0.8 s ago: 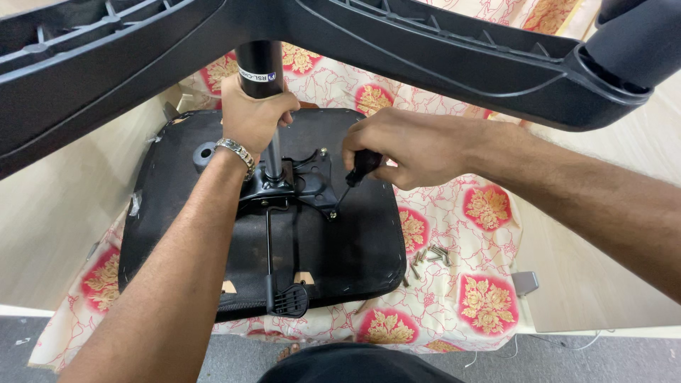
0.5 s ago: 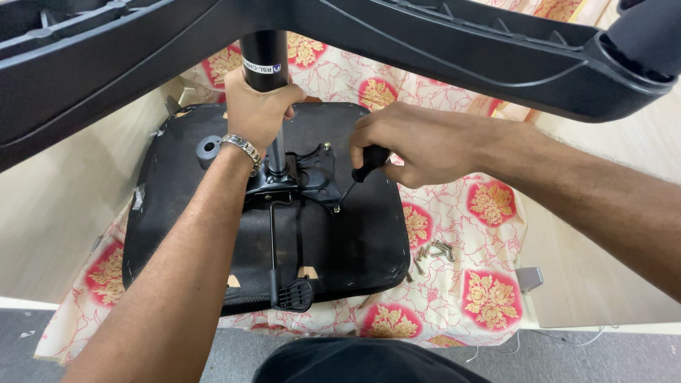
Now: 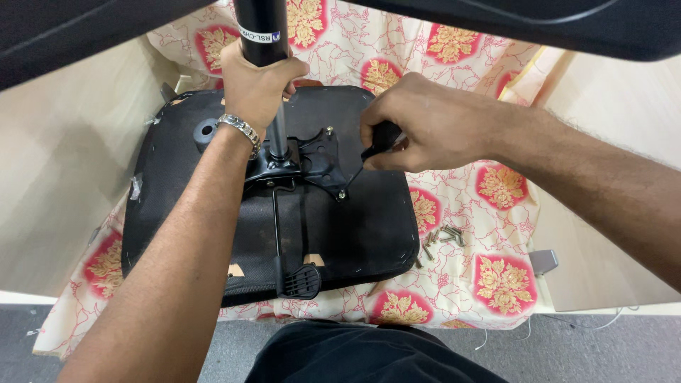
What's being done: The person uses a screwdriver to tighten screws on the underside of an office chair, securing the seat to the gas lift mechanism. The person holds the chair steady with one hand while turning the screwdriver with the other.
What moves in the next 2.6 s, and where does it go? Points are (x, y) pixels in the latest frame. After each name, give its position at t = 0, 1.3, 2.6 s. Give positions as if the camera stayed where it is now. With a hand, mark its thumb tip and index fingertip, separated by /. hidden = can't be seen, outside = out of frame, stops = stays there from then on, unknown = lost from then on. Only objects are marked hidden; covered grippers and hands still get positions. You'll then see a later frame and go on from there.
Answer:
black-handled screwdriver: (369, 152) (359, 161) (382, 166)
left hand: (304, 63)/(291, 62) (299, 147)/(267, 118) (322, 206)/(324, 205)
right hand: (378, 163)/(376, 146) (361, 155)/(366, 143) (382, 166)/(389, 155)

